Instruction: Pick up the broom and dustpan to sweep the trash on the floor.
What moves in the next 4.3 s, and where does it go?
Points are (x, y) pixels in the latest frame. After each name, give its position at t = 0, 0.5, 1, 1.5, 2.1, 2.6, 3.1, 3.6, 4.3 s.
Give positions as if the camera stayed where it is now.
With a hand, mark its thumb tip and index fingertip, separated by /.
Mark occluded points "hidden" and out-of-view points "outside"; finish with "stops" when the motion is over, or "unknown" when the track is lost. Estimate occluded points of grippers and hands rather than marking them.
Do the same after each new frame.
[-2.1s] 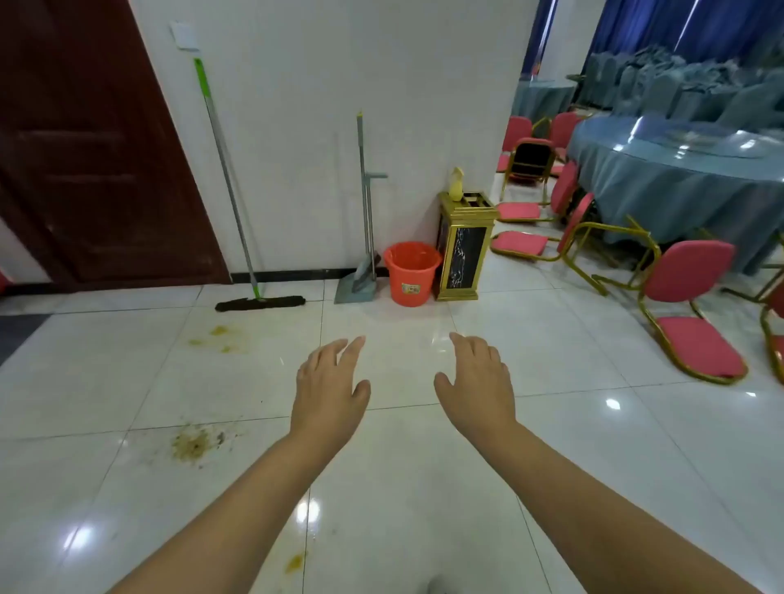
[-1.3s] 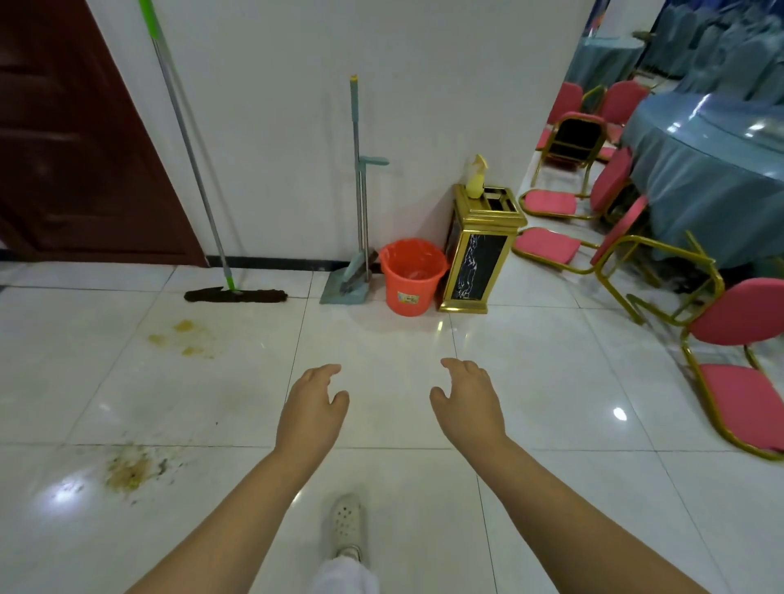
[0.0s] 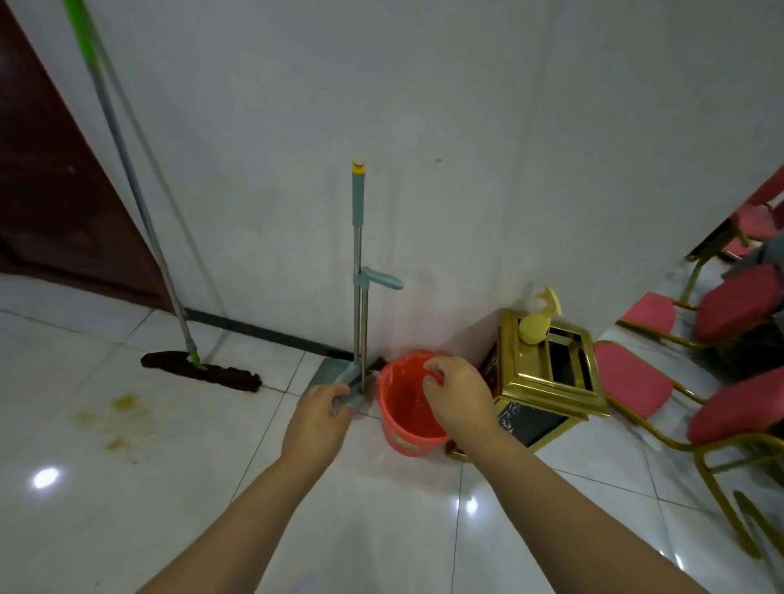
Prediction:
teal broom with yellow-tipped handle: (358, 282) (358, 282) (358, 282) (335, 307) (270, 360) (232, 391) (133, 475) (39, 559) outside
teal long-handled dustpan: (339, 377) (339, 377) (350, 294) (341, 287) (344, 322) (265, 422) outside outside outside
left hand: (346, 400)/(347, 383) (339, 300)/(341, 292) (339, 276)/(340, 274) (351, 286)/(352, 283) (321, 310)/(329, 315) (263, 374)/(281, 379) (135, 507)/(168, 500) outside outside
right hand: (430, 372)/(423, 366) (402, 280)/(401, 272) (386, 270)/(390, 263) (372, 293)/(365, 292) (334, 321)/(331, 321) (214, 326)/(238, 346) (71, 476)/(94, 481) outside outside

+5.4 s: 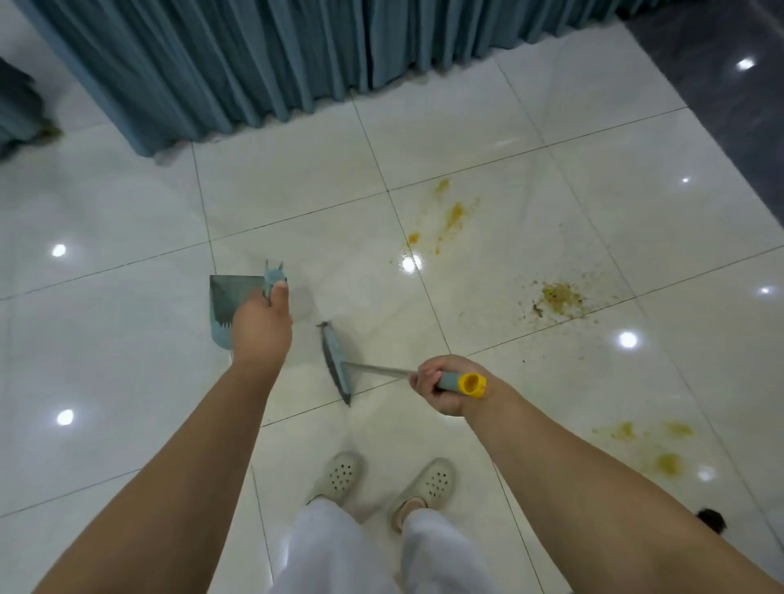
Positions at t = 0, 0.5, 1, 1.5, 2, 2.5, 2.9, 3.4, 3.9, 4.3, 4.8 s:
teal broom with yellow-tipped handle: (392, 371) (583, 348) (532, 399) (442, 460) (500, 474) (500, 527) (611, 457) (718, 393) (757, 454) outside (750, 390)
teal long-handled dustpan: (235, 306) (416, 306) (422, 322) (311, 369) (338, 444) (392, 449) (498, 406) (599, 368) (647, 359) (689, 354) (689, 285)
left hand: (276, 278)/(279, 312) (404, 274)/(401, 304) (408, 284)/(398, 314) (326, 344)/(324, 377) (321, 408)/(323, 437) (389, 405)/(386, 446) (490, 367)/(484, 405) (585, 346)/(583, 374) (650, 332)/(628, 364) (719, 305)/(664, 331) (718, 238)/(682, 264)
right hand: (418, 373)/(414, 374) (613, 360)/(609, 357) (565, 414)/(558, 416) (479, 470)/(473, 473) (530, 494)/(529, 492) (546, 550)/(540, 539) (655, 466)/(649, 470) (761, 399)/(755, 403) outside outside outside/(774, 411)

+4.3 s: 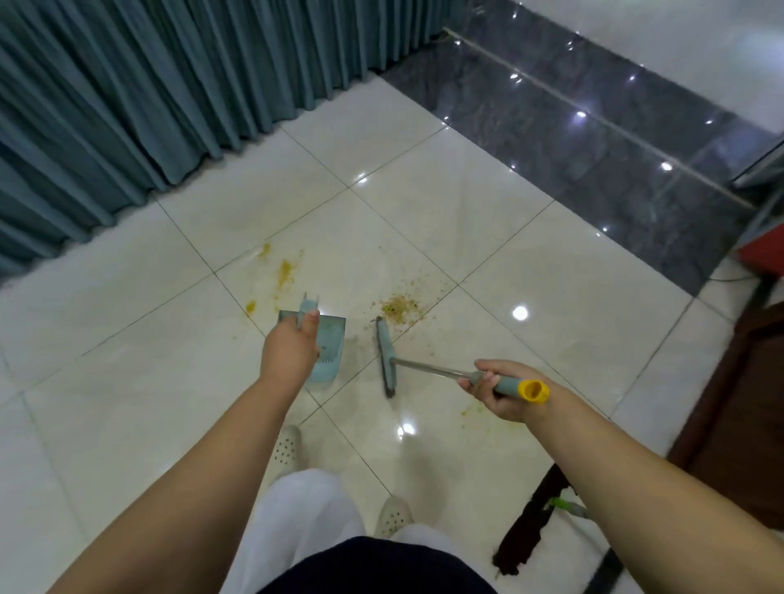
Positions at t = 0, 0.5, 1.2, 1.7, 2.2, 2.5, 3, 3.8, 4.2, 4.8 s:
teal broom with yellow-tipped handle: (439, 370) (409, 350) (359, 413) (353, 325) (354, 267) (389, 276) (443, 250) (554, 274) (509, 267) (508, 235)
teal long-handled dustpan: (321, 347) (315, 290) (313, 269) (311, 254) (304, 215) (324, 207) (391, 197) (463, 195) (471, 197) (442, 172)
left hand: (312, 303)/(307, 334) (320, 248)/(308, 275) (332, 243)/(314, 259) (310, 222)/(298, 239) (306, 194)/(294, 216) (327, 187)/(313, 208) (381, 178)/(375, 200) (454, 182)/(444, 203) (464, 183)/(452, 204) (438, 164)/(432, 184)
right hand: (471, 367)/(470, 375) (433, 357)/(428, 359) (371, 412)/(381, 413) (343, 321)/(342, 310) (352, 272)/(352, 262) (392, 285)/(384, 277) (440, 260)/(441, 248) (550, 287)/(544, 290) (503, 287)/(500, 284) (513, 251)/(510, 249)

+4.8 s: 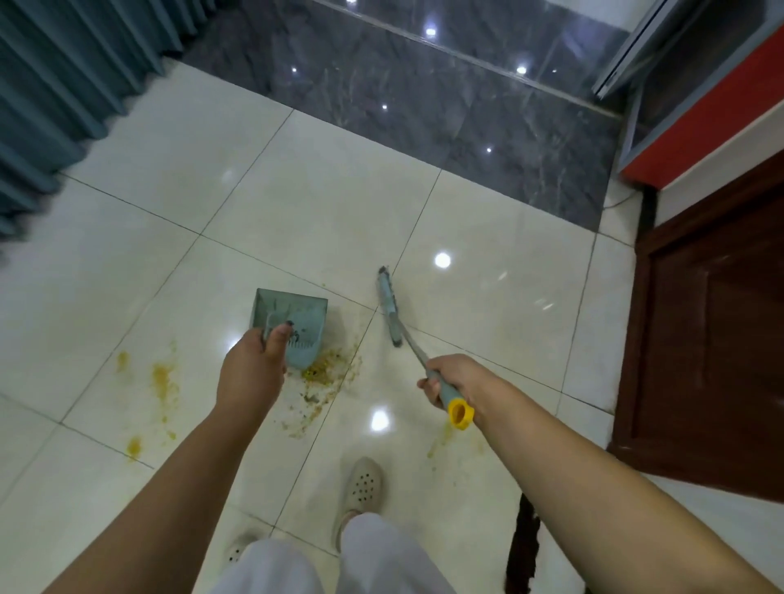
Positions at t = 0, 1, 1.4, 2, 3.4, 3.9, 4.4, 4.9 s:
teal broom with yellow-tipped handle: (418, 352) (326, 380) (283, 425) (293, 382) (328, 248) (298, 211) (258, 211) (268, 271)
teal long-handled dustpan: (292, 326) (172, 361) (110, 375) (108, 363) (193, 215) (132, 227) (106, 263) (93, 271)
pile of yellow-brown crumbs: (322, 370) (322, 370) (303, 384) (314, 373) stops
left hand: (280, 321)/(284, 346) (159, 362)/(165, 392) (87, 368)/(109, 397) (90, 343)/(102, 380) (172, 206)/(191, 234) (105, 213)/(136, 247) (83, 268)/(112, 286) (60, 264)/(99, 287)
right hand: (431, 372)/(427, 378) (335, 409)/(338, 409) (307, 448)/(304, 455) (314, 406)/(317, 413) (347, 269)/(347, 272) (325, 225)/(325, 226) (267, 221)/(273, 227) (300, 279)/(301, 284)

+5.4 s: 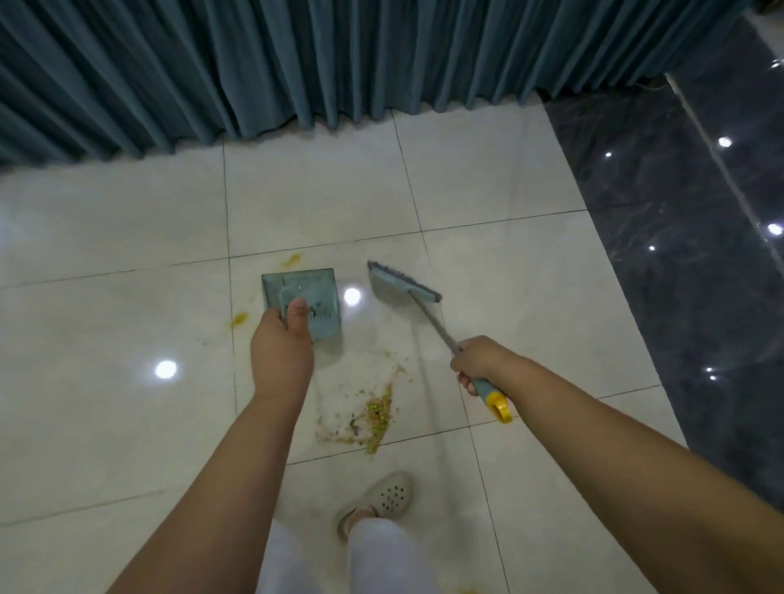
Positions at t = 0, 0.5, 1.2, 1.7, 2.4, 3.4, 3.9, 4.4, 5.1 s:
teal broom with yellow-tipped handle: (441, 331) (403, 350) (345, 497) (386, 473) (408, 476) outside outside outside outside
teal long-handled dustpan: (305, 304) (229, 350) (150, 416) (184, 447) (224, 457) (83, 586) outside outside outside
pile of yellow-brown crumbs: (377, 416) (377, 416) (371, 424) (374, 421) (374, 421) (374, 421) (313, 490) (320, 499) (320, 499)
left hand: (295, 292)/(301, 321) (221, 342)/(236, 369) (141, 393)/(159, 424) (161, 420)/(178, 451) (195, 428)/(208, 452) (58, 545)/(79, 569) (22, 554)/(48, 579) outside outside
right hand: (458, 367)/(452, 367) (419, 378)/(420, 377) (372, 549)/(378, 517) (408, 523)/(410, 514) (424, 517)/(429, 516) outside outside outside outside

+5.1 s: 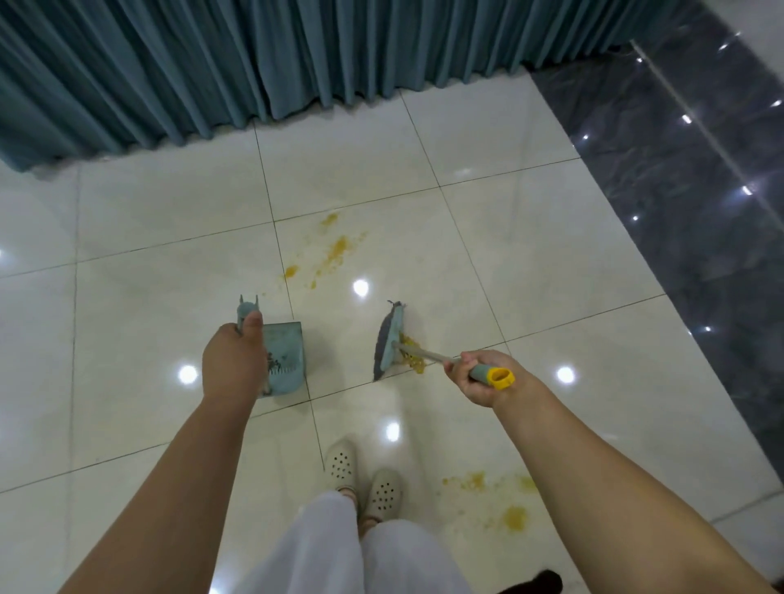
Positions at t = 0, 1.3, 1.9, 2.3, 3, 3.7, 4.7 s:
teal broom with yellow-tipped handle: (431, 355) (478, 330) (455, 378) (440, 415) (443, 427) (407, 439) (424, 461)
teal long-handled dustpan: (277, 356) (354, 375) (364, 389) (346, 414) (343, 417) (329, 424) (299, 445)
pile of yellow-brown crumbs: (413, 355) (413, 355) (413, 355) (405, 374) (403, 372) (357, 394) (337, 408)
left hand: (249, 306)/(255, 345) (324, 343)/(323, 373) (335, 366)/(330, 395) (330, 382)/(319, 411) (325, 392)/(311, 420) (300, 403)/(285, 429) (264, 411)/(247, 453)
right hand: (460, 361)/(454, 362) (495, 346)/(494, 353) (477, 410)/(474, 410) (469, 455)/(467, 449) (453, 456)/(453, 461) (434, 476)/(428, 468) (452, 498)/(452, 503)

